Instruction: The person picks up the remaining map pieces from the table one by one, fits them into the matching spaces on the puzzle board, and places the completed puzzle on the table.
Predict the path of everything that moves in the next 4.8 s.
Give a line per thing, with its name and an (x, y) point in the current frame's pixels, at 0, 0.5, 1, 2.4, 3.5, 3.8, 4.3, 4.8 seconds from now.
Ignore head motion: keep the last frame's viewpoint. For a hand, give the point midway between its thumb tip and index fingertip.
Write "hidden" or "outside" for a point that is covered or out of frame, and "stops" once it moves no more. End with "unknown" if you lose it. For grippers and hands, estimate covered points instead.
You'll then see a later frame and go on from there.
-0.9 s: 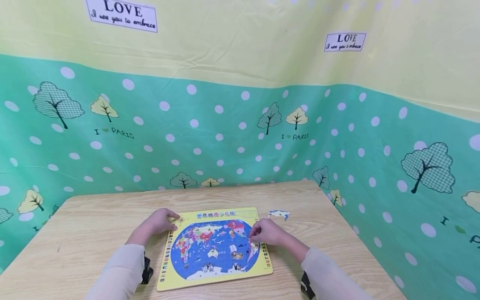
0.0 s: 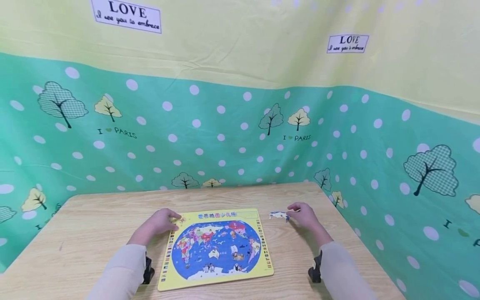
white and blue map puzzle piece: (279, 215) (279, 214) (279, 216) (277, 212) (264, 212) (260, 212) (254, 213) (247, 213)
right hand: (286, 213) (283, 216) (284, 219) (282, 212) (268, 211) (264, 211) (257, 211) (250, 212)

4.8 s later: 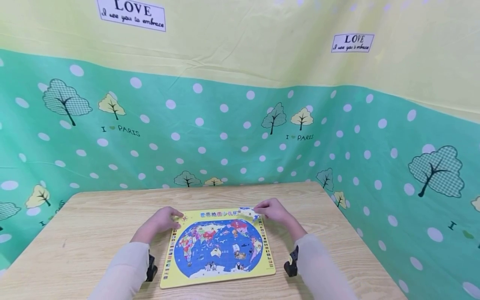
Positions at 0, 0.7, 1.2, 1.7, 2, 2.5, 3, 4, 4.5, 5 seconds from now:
white and blue map puzzle piece: (249, 212) (238, 214) (229, 215) (221, 218) (217, 220) (213, 222) (211, 224) (208, 227) stops
right hand: (252, 211) (241, 213) (233, 214) (225, 217) (220, 217) (215, 220) (214, 222) (212, 225) (210, 228) (209, 229)

